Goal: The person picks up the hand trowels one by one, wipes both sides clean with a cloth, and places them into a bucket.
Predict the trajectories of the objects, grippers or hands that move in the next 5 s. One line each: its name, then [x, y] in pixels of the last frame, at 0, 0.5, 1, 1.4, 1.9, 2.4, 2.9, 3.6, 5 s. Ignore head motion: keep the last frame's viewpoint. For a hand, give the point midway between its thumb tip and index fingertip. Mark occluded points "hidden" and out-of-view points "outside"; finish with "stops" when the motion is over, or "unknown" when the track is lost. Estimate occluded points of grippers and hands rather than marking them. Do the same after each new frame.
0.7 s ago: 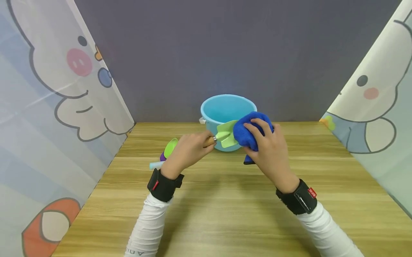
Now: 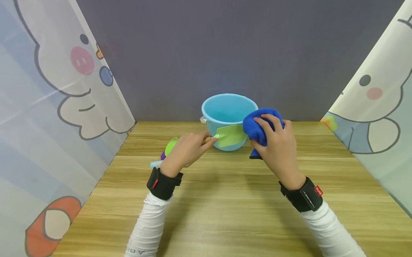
blue cleaning cloth: [259, 127] [263, 125] [235, 142] [227, 146] [226, 144] [231, 142] [237, 141] [247, 136] [269, 126]
light green trowel with wooden handle: [224, 136] [224, 136] [220, 133] [245, 128] [248, 129] [235, 131] [222, 134] [223, 136] [221, 128]
left hand: [211, 144] [212, 142] [214, 142] [215, 142] [216, 142] [216, 142] [214, 141] [212, 140] [209, 134]
right hand: [256, 129] [260, 126] [230, 150] [222, 155] [223, 153] [226, 150] [232, 145] [244, 135] [271, 121]

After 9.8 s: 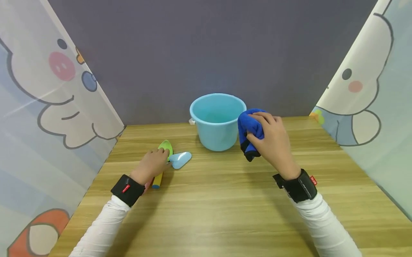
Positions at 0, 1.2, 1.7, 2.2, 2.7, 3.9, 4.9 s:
blue cleaning cloth: [250, 129] [248, 131] [249, 126] [244, 130] [226, 136] [223, 141] [227, 138]
light blue trowel: [176, 161] [178, 156] [192, 139] [212, 128] [250, 119] [247, 126] [210, 135]
left hand: [166, 163] [164, 164] [174, 148] [196, 134] [208, 135] [205, 141] [207, 140]
right hand: [251, 125] [249, 126] [250, 122] [243, 129] [223, 143] [216, 147] [222, 144]

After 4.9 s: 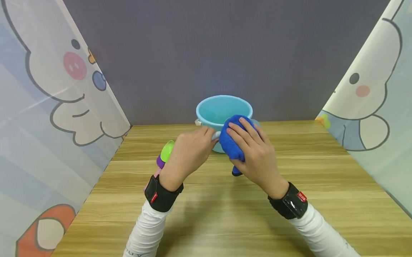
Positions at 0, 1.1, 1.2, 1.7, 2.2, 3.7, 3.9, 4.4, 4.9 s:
blue cleaning cloth: [234, 138] [239, 135] [239, 135] [244, 132] [249, 131] [256, 129] [257, 129] [240, 140] [228, 146]
light blue trowel: [218, 134] [222, 128] [222, 128] [221, 128] [221, 128] [216, 125] [218, 128] [219, 131] [247, 124]
left hand: [213, 139] [209, 137] [209, 138] [207, 137] [204, 136] [199, 133] [201, 134] [209, 136] [214, 136]
right hand: [228, 144] [233, 140] [233, 140] [237, 137] [243, 133] [254, 126] [255, 126] [235, 143] [224, 154]

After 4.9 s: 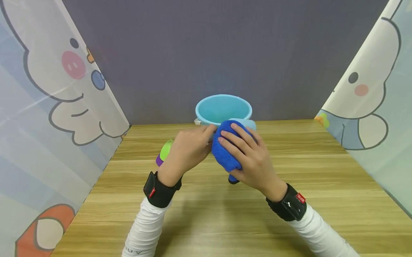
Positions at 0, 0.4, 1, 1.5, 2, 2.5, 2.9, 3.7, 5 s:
blue cleaning cloth: [228, 146] [229, 145] [231, 144] [232, 144] [235, 144] [235, 143] [235, 143] [237, 143] [245, 137]
light blue trowel: [247, 124] [248, 123] [252, 123] [252, 123] [254, 123] [219, 136] [218, 136] [220, 136] [226, 131]
right hand: [223, 153] [223, 152] [225, 150] [226, 149] [228, 149] [228, 149] [228, 148] [231, 146] [241, 137]

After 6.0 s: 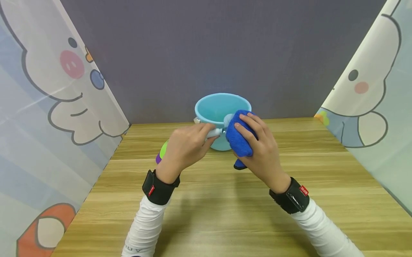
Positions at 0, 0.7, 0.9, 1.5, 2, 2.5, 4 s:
blue cleaning cloth: [241, 135] [246, 132] [249, 131] [259, 126] [259, 130] [240, 143] [238, 142]
right hand: [235, 138] [241, 132] [244, 130] [258, 121] [254, 127] [232, 144] [232, 143]

